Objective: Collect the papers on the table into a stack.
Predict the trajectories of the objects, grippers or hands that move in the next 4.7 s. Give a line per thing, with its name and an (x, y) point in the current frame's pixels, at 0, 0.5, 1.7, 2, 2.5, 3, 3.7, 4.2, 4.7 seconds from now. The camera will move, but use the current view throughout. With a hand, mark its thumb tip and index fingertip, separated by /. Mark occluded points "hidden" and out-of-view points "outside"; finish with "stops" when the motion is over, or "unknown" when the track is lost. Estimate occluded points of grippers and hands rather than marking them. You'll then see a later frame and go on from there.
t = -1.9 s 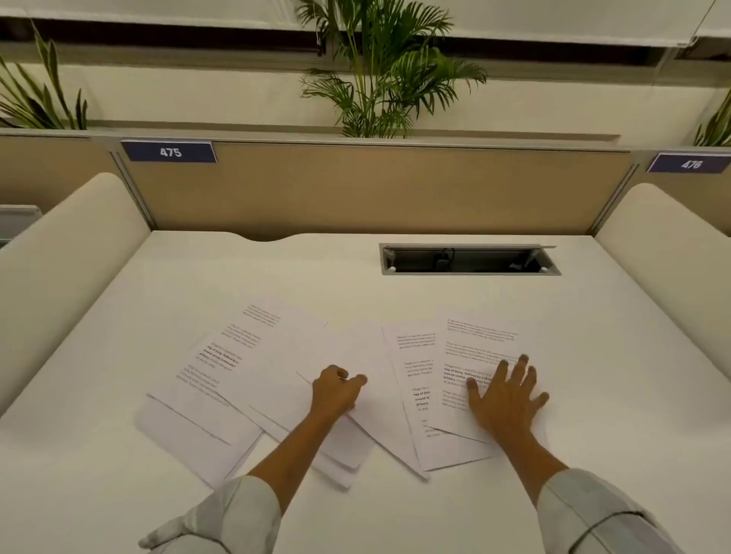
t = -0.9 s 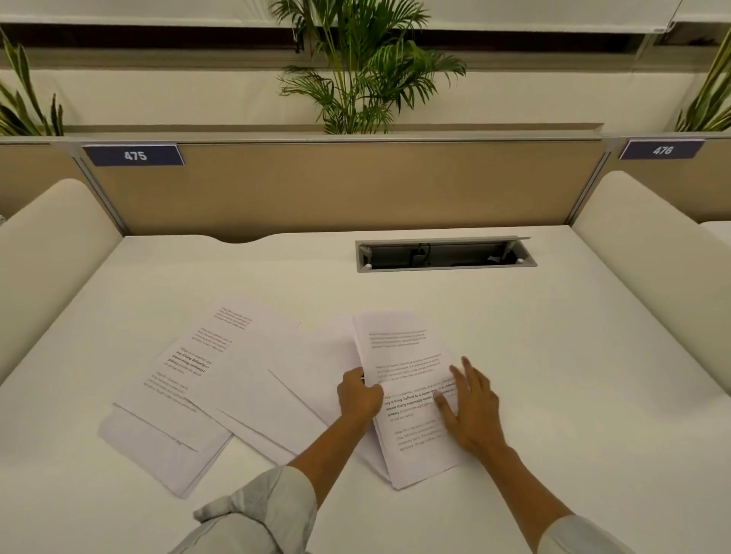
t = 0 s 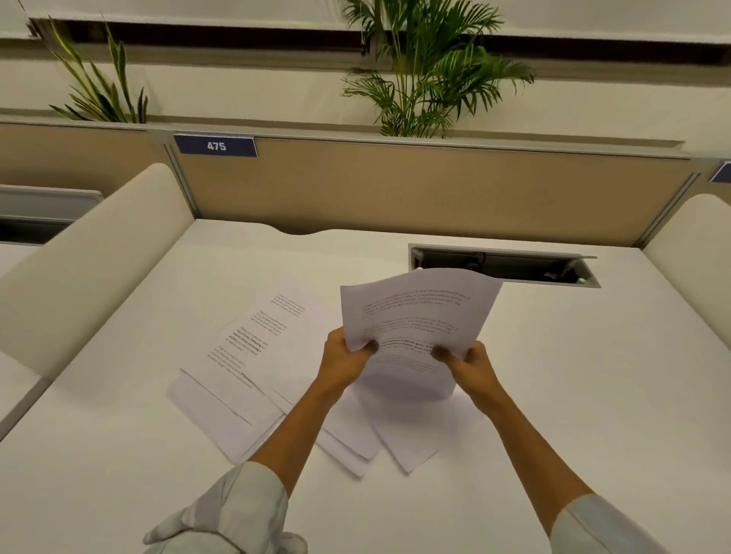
stack of printed papers: (413, 334) (353, 337) (299, 360) (321, 352) (338, 357) (371, 357) (421, 342) (434, 344) (381, 360)
printed paper sheet: (411, 425) (411, 425) (329, 286) (317, 347) (330, 357) (364, 357) hidden hidden hidden
printed paper sheet: (308, 377) (308, 377) (308, 377) (308, 377) (308, 377) (308, 377) (326, 384) (319, 342) (359, 343)
left hand: (378, 343)/(371, 321) (332, 372)/(330, 358) (287, 388)/(286, 375) (293, 388)/(300, 378) (311, 377)/(319, 370) (339, 382)/(340, 369) (319, 428)/(344, 408) (303, 316)/(311, 314) (417, 359)/(440, 346)
right hand: (431, 348)/(432, 326) (403, 323)/(390, 327) (369, 290)/(365, 293) (366, 338)/(367, 339) (378, 358)/(377, 354) (405, 364)/(397, 360) (457, 364)/(451, 361) (468, 369)/(463, 364) (415, 382)/(408, 381)

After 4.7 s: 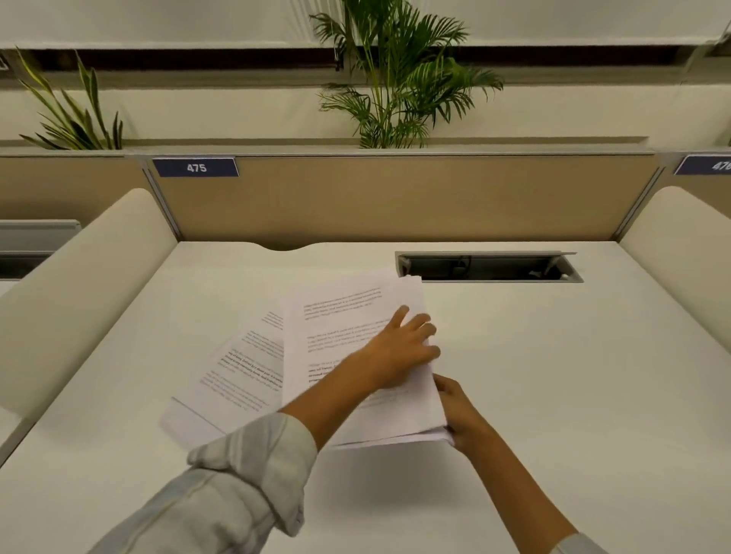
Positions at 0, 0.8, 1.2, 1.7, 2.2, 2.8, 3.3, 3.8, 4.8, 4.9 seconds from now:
stack of printed papers: (377, 371) (371, 359) (386, 345) (386, 349) (375, 364) (393, 350) (394, 359) (397, 357) (390, 362) (386, 363)
printed paper sheet: (242, 375) (242, 375) (242, 375) (231, 360) (214, 328) (302, 356) (336, 355) (342, 357) (342, 367) (339, 368)
printed paper sheet: (188, 425) (188, 425) (188, 425) (188, 425) (188, 425) (188, 425) (251, 403) (252, 400) (204, 283) (233, 283)
left hand: (412, 367)/(434, 352) (338, 362)/(336, 338) (320, 344)/(309, 339) (268, 437)/(248, 397) (250, 372)/(246, 359) (394, 416)/(377, 377) (247, 411)/(193, 394) (211, 401)/(190, 392) (158, 313)/(153, 302) (188, 315)/(176, 307)
right hand: (412, 391)/(405, 390) (430, 349)/(405, 357) (415, 369)/(408, 359) (410, 375)/(405, 366) (401, 389)/(396, 378) (405, 382)/(392, 381) (419, 381)/(409, 379) (424, 386)/(415, 381) (422, 391)/(412, 386) (417, 390)/(408, 386)

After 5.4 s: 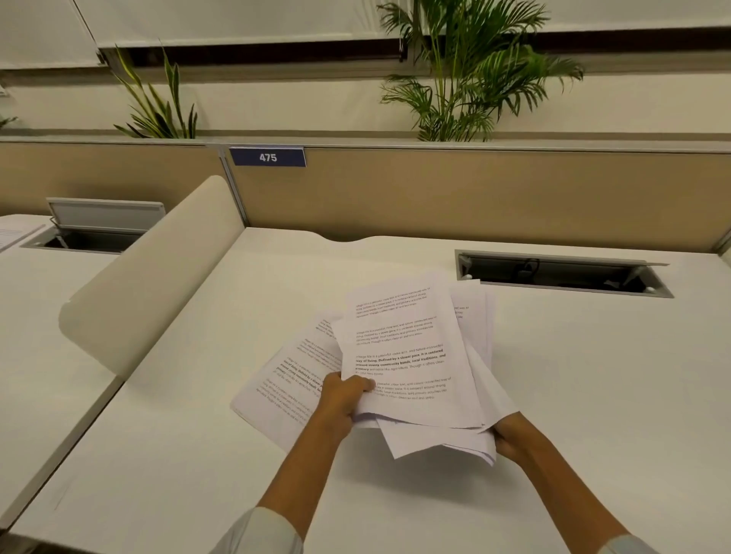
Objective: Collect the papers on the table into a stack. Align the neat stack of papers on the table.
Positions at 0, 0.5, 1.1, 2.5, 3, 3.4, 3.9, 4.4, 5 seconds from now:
stack of printed papers: (434, 368) (428, 380) (474, 375) (420, 366) (422, 296) (429, 323) (430, 312) (428, 309) (433, 283)
printed paper sheet: (405, 352) (418, 368) hidden hidden hidden hidden hidden hidden hidden
printed paper sheet: (291, 383) (291, 383) (319, 386) (414, 346) hidden hidden hidden hidden hidden
left hand: (375, 388)/(366, 378) (385, 394)/(381, 370) (283, 388)/(241, 372) (376, 364)/(374, 353) (384, 299)/(375, 280) (399, 286)/(378, 264) (404, 268)/(392, 259) (416, 267)/(400, 247) (376, 270)/(368, 260)
right hand: (470, 395)/(458, 392) (486, 359)/(460, 368) (499, 403)/(495, 384) (460, 389)/(454, 370) (469, 305)/(465, 292) (457, 316)/(463, 296) (454, 310)/(461, 287) (451, 314)/(455, 291) (482, 333)/(482, 312)

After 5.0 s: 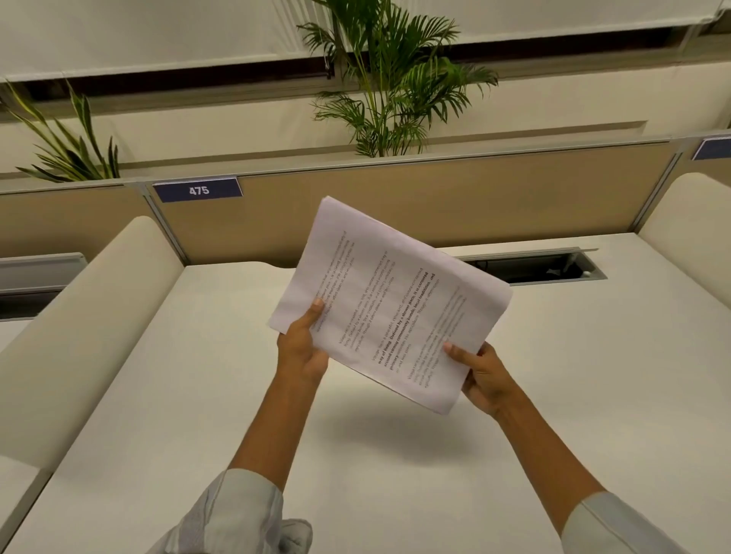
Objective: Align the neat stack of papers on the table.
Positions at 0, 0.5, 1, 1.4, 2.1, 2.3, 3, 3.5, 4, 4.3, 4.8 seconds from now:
stack of printed papers: (388, 306) (379, 331) (369, 366) (381, 359) (374, 333) (369, 339) (367, 344) (391, 324) (367, 331) (367, 374) (361, 361)
left hand: (328, 302)/(319, 291) (312, 349)/(309, 325) (319, 393)/(311, 372) (313, 373)/(299, 354) (343, 333)/(351, 315) (340, 349)/(343, 326) (344, 381)/(346, 352) (345, 347)/(339, 347) (311, 341)/(307, 324) (318, 383)/(313, 357) (314, 366)/(307, 356)
right hand: (444, 349)/(441, 328) (428, 354)/(430, 327) (418, 389)/(415, 366) (434, 381)/(428, 363) (435, 305)/(430, 293) (416, 319)/(412, 306) (391, 355)/(385, 333) (396, 351)/(412, 322) (443, 351)/(436, 333) (414, 381)/(413, 353) (408, 371)/(405, 350)

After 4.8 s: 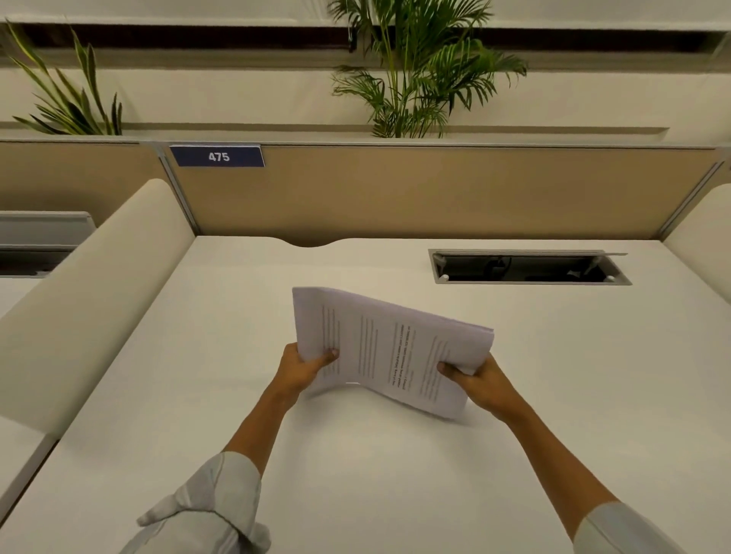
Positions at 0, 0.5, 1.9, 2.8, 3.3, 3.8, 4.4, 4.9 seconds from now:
stack of printed papers: (388, 350) (385, 311) (382, 293) (384, 283) stops
left hand: (338, 351)/(329, 340) (386, 339)/(379, 328) (354, 330)/(349, 326) (367, 305)/(360, 303) (354, 293)/(343, 286) (351, 302)/(335, 290) (351, 311)/(343, 299) (349, 311)/(337, 305)
right hand: (439, 363)/(438, 342) (404, 360)/(415, 336) (425, 343)/(418, 343) (423, 309)/(431, 301) (424, 313)/(433, 304) (424, 308)/(437, 304) (428, 314)/(435, 309) (429, 312)/(432, 313)

